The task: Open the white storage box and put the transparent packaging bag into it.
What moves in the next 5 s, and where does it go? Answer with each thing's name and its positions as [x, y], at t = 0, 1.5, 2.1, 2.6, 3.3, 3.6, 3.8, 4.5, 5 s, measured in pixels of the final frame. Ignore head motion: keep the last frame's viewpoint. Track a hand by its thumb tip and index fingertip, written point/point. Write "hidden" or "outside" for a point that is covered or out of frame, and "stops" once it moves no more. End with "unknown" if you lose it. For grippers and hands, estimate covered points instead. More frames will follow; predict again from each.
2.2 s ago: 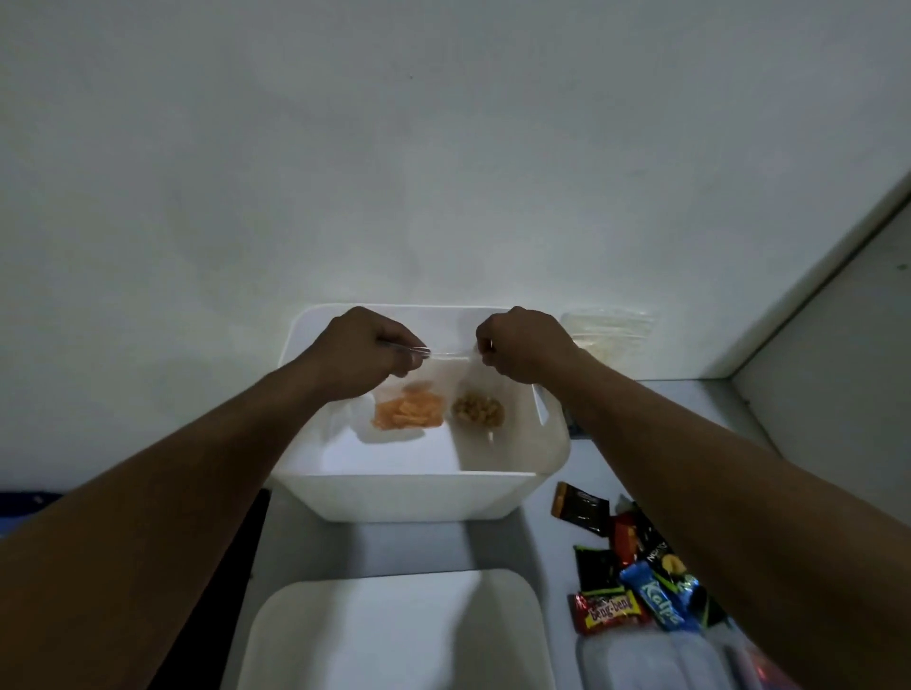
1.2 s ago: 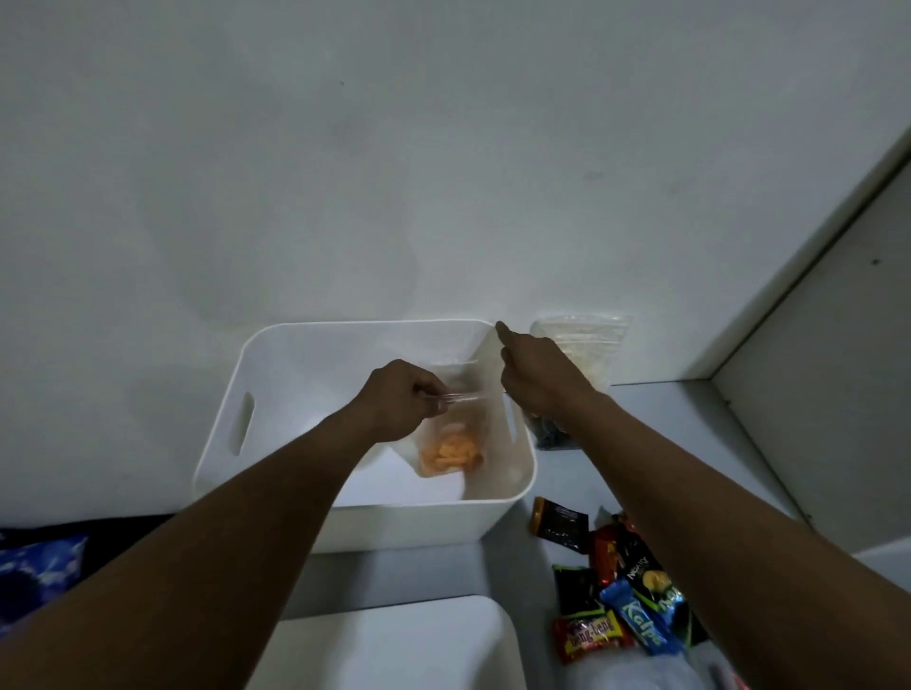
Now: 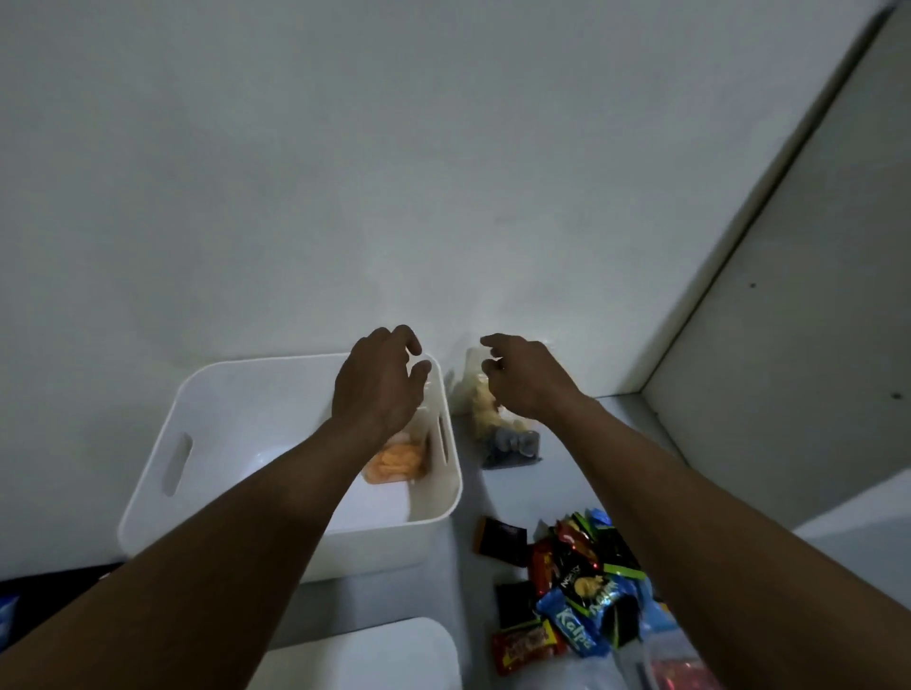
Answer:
clear bag of dark cookies: [512, 441] [524, 428] [501, 400] [339, 405] [324, 474] [351, 479] [374, 480] [392, 486] [410, 485]
clear bag of yellow snacks: [488, 398] [553, 382] [607, 346] [411, 367] [392, 471] [401, 466] [406, 450] [402, 433] [406, 431]
left hand: [427, 360]/[417, 352] [529, 416]/[531, 411] [500, 336]/[520, 326] [322, 350]/[321, 346] [283, 436]/[294, 430] [317, 447]/[325, 441] [346, 455]/[352, 450] [378, 458]/[376, 457] [378, 442]/[353, 430]
right hand: [492, 362]/[485, 336] [553, 348]/[541, 352] [583, 257]/[578, 262] [479, 268]/[458, 268] [410, 401]/[393, 406] [412, 408]/[404, 403] [411, 400]/[405, 399] [430, 392]/[417, 394] [439, 394]/[422, 391]

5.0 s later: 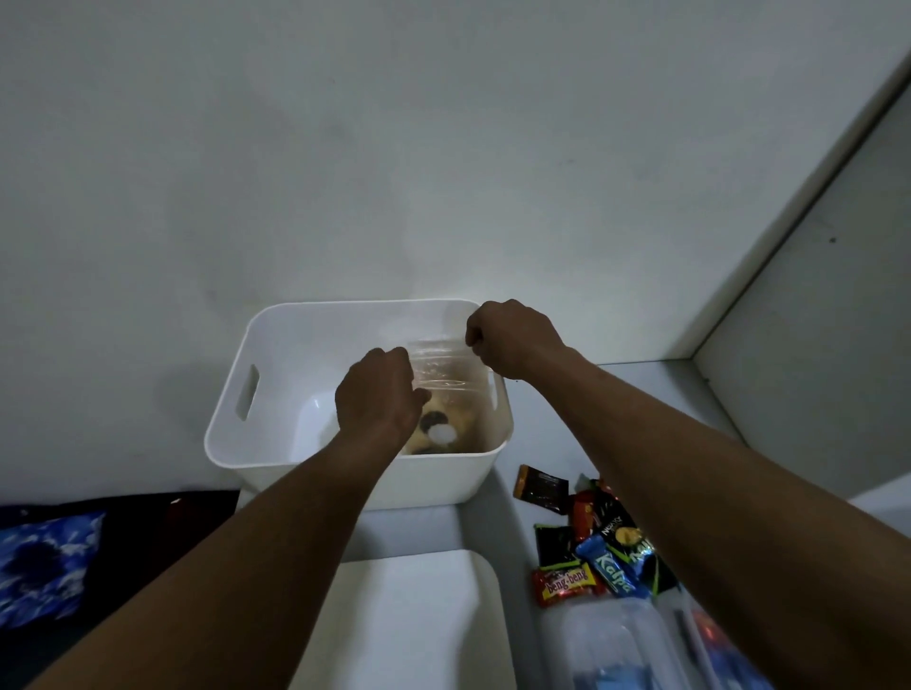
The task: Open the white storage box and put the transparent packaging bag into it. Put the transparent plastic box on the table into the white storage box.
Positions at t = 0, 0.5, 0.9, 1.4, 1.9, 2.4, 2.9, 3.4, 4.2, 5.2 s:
clear box with blue and red snacks: [719, 646] [719, 646] [719, 646] [734, 666] [760, 655] [683, 652] outside [636, 688] [416, 395] [333, 382]
clear box with light blue snacks: [611, 654] [611, 654] [611, 654] [611, 654] [611, 654] [611, 654] outside outside [429, 486] [347, 447]
left hand: [429, 384]/[406, 372] [481, 377]/[461, 369] [720, 578]/[694, 539] outside/[756, 662] outside/[781, 664] outside/[690, 647] outside/[603, 679] outside [371, 434]/[383, 420] [296, 369]/[295, 372]
right hand: [489, 342]/[471, 339] [545, 354]/[536, 336] [709, 505]/[691, 448] [808, 683]/[801, 618] [863, 689]/[841, 623] outside/[750, 622] outside/[692, 629] outside [483, 399]/[466, 383] [346, 366]/[354, 365]

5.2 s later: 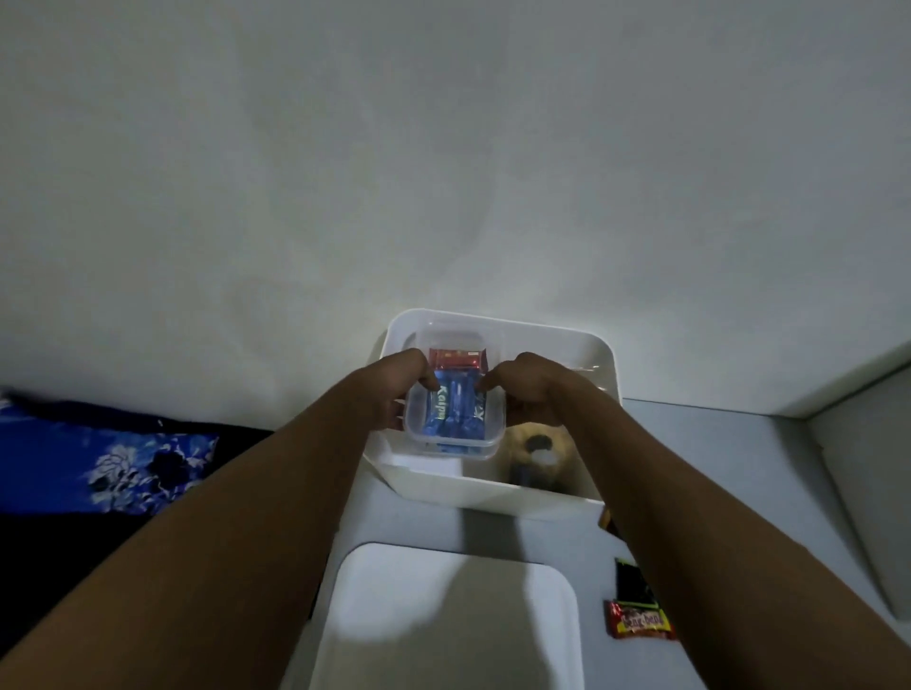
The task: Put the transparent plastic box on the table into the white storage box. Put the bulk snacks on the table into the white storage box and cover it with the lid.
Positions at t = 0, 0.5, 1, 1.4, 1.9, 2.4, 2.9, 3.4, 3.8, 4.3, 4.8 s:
clear box with blue and red snacks: [457, 393] [448, 409] [447, 421] [449, 419] [458, 414] stops
handful of red, black and blue snack packets: [685, 526] [685, 526] [685, 526] [685, 526] [685, 526] [685, 526] [687, 523] [675, 511] [690, 494] [708, 481] [681, 389]
handful of blue and black snack packets: [635, 577] [635, 577] [635, 577] [635, 577] [635, 577] [635, 577] [654, 593] [640, 589] [638, 595] [646, 600] [632, 490]
left hand: [440, 386]/[428, 380] [437, 403]/[431, 403] [422, 400]/[421, 404] [436, 382]/[429, 387] [519, 357]/[504, 328] [744, 560]/[729, 516] [722, 624]/[662, 564] [676, 592]/[651, 574] [674, 604]/[647, 588] [685, 588]/[655, 569] [673, 471]/[640, 463]
right hand: [480, 387]/[486, 387] [458, 396]/[474, 394] [454, 402]/[479, 386] [477, 390]/[490, 362] [587, 389]/[592, 358] [768, 574]/[768, 520] [721, 568]/[729, 509] [704, 547]/[713, 525] [719, 529]/[731, 518] [740, 520]/[749, 513] [727, 429]/[739, 430]

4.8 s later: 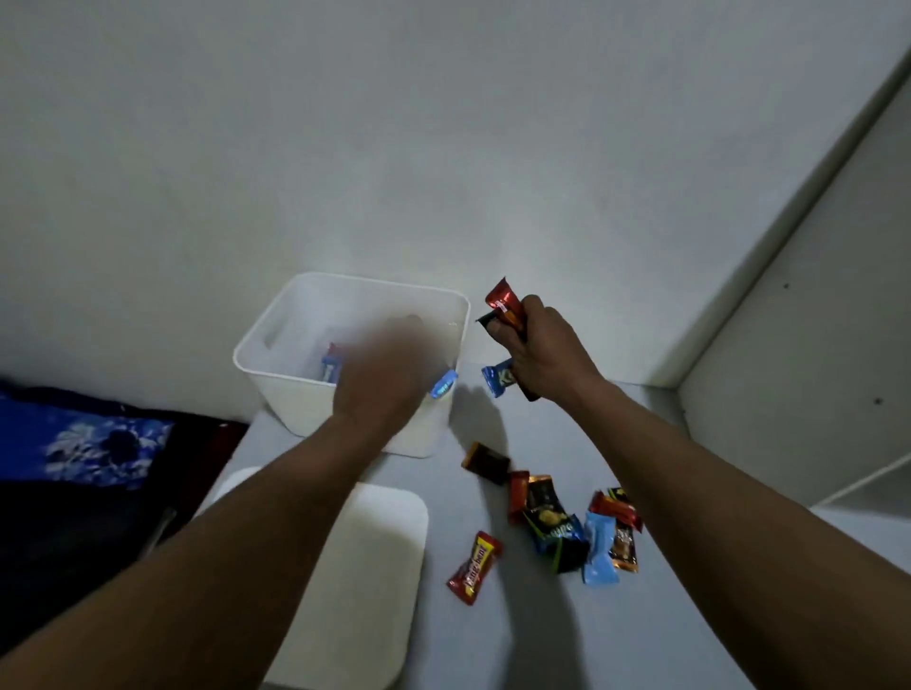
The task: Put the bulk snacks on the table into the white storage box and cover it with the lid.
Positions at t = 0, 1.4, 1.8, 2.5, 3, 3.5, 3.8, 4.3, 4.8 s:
handful of black and green snack packets: [551, 522] [551, 522] [544, 515] [560, 490] [567, 481] [576, 473] [566, 404] [433, 317] [429, 374]
handful of red and brown snack packets: [515, 491] [515, 491] [515, 491] [505, 475] [504, 476] [514, 474] [490, 388] [366, 294] [367, 366]
left hand: [437, 344]/[418, 342] [461, 438]/[453, 427] [507, 530]/[490, 477] [502, 498]/[497, 478] [492, 499]/[497, 493] [504, 501]/[508, 488] [494, 418]/[493, 396] [374, 308]/[368, 296] [373, 307]/[375, 314]
right hand: [494, 322]/[513, 329] [498, 403]/[513, 381] [530, 521]/[545, 479] [551, 488]/[564, 476] [558, 475]/[574, 473] [568, 459]/[584, 459] [551, 385]/[567, 387] [399, 286]/[429, 295] [409, 300]/[424, 304]

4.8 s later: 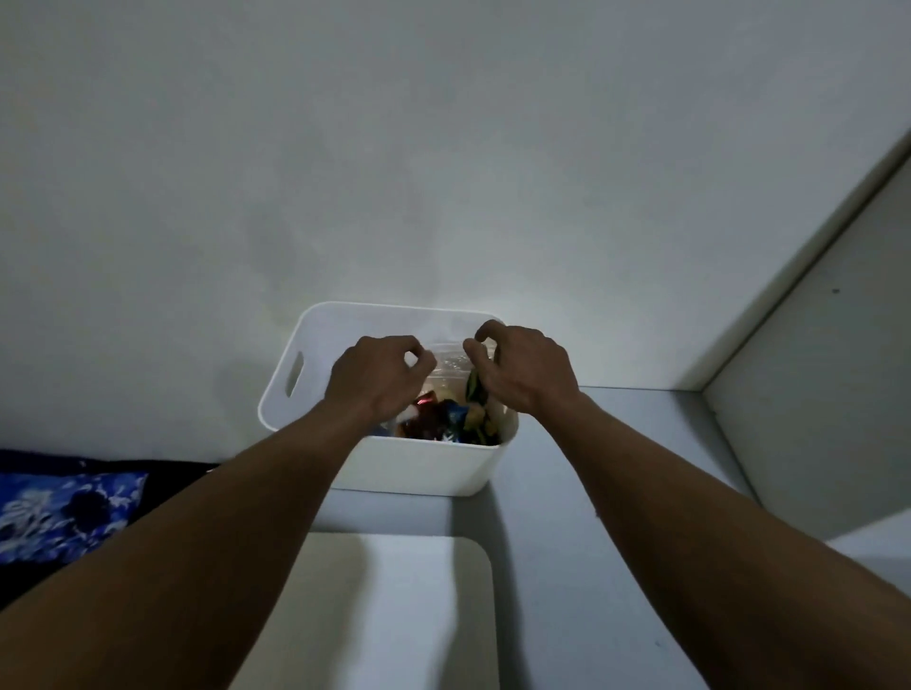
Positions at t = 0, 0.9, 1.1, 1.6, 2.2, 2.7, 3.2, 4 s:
light blue and brown snack packets: [718, 596] [718, 596] [711, 584] [652, 554] [623, 535] [616, 540] [543, 419] hidden
handful of red, orange and black snack packets: [707, 532] [707, 532] [689, 531] [682, 523] [673, 516] [664, 523] [617, 375] hidden
left hand: [429, 347]/[425, 353] [707, 561]/[655, 493] [712, 570]/[647, 493] [630, 522]/[615, 494] [622, 548]/[593, 515] [617, 541]/[590, 537] [537, 393]/[503, 394] [445, 348]/[432, 375]
right hand: [471, 337]/[480, 338] [703, 506]/[687, 476] [690, 516]/[671, 497] [668, 540]/[671, 503] [656, 521]/[668, 502] [653, 528]/[668, 520] [597, 375]/[616, 363] [474, 343]/[485, 357]

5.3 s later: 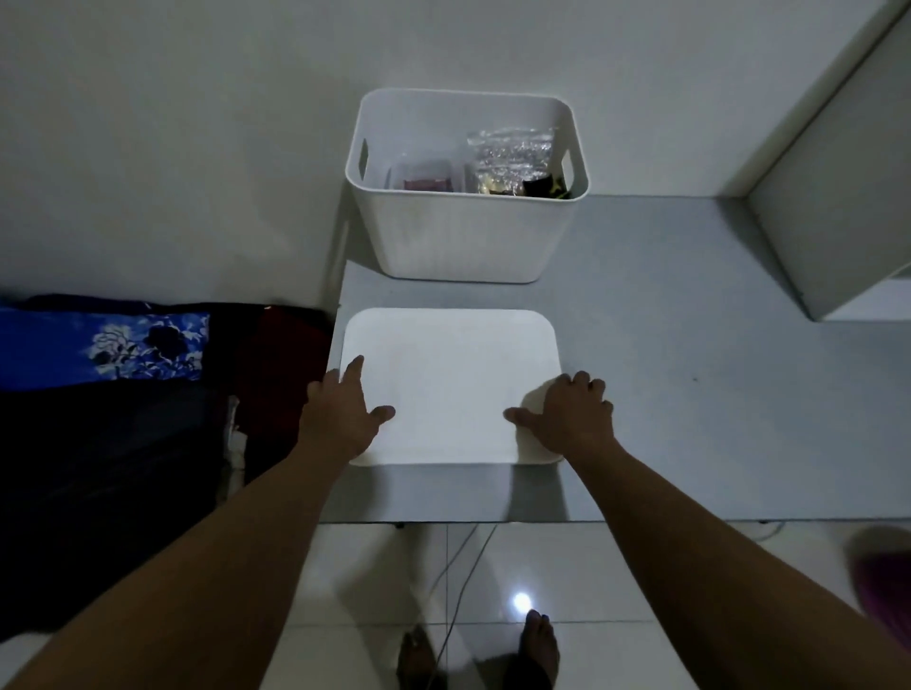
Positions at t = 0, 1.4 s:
white plastic lid: [450, 386] [467, 182]
left hand: [392, 408]/[353, 357] [349, 155]/[303, 118]
right hand: [507, 409]/[565, 385] [593, 181]/[622, 162]

